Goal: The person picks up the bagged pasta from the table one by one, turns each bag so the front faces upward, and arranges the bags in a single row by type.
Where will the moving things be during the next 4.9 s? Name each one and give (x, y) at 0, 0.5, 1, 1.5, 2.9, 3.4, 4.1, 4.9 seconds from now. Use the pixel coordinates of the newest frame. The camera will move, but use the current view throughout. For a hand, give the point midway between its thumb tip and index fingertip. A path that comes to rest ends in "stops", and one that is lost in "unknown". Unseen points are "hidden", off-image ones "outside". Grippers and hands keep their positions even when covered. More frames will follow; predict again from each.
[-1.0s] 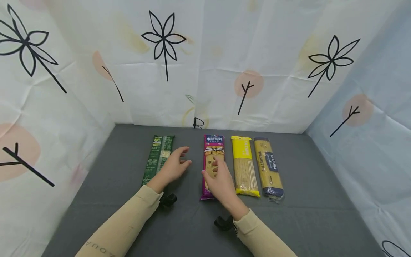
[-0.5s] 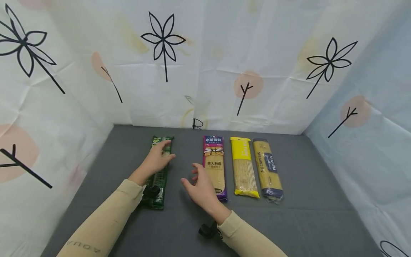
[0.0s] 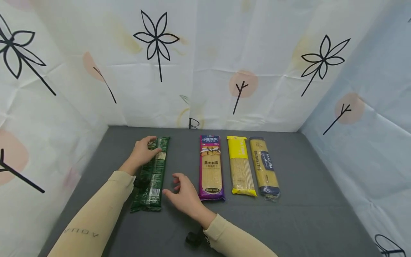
green pasta bag with red label: (152, 172) (152, 172) (150, 177) (152, 176) (181, 155) stops
left hand: (156, 143) (157, 142) (155, 146) (153, 140) (163, 124) (164, 124) (162, 131) (160, 126)
right hand: (166, 183) (155, 188) (154, 191) (157, 187) (187, 166) (188, 166) (183, 173) (187, 171)

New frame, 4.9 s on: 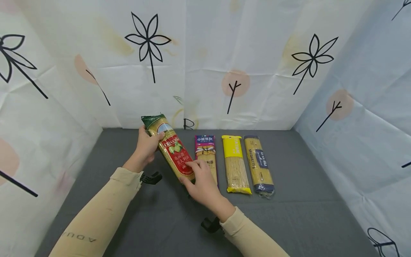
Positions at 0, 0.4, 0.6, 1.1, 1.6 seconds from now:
green pasta bag with red label: (175, 154) (174, 157) (173, 160) (174, 165) (172, 172)
left hand: (154, 127) (158, 128) (162, 131) (169, 143) (167, 152)
right hand: (181, 172) (186, 168) (185, 170) (180, 174) (178, 179)

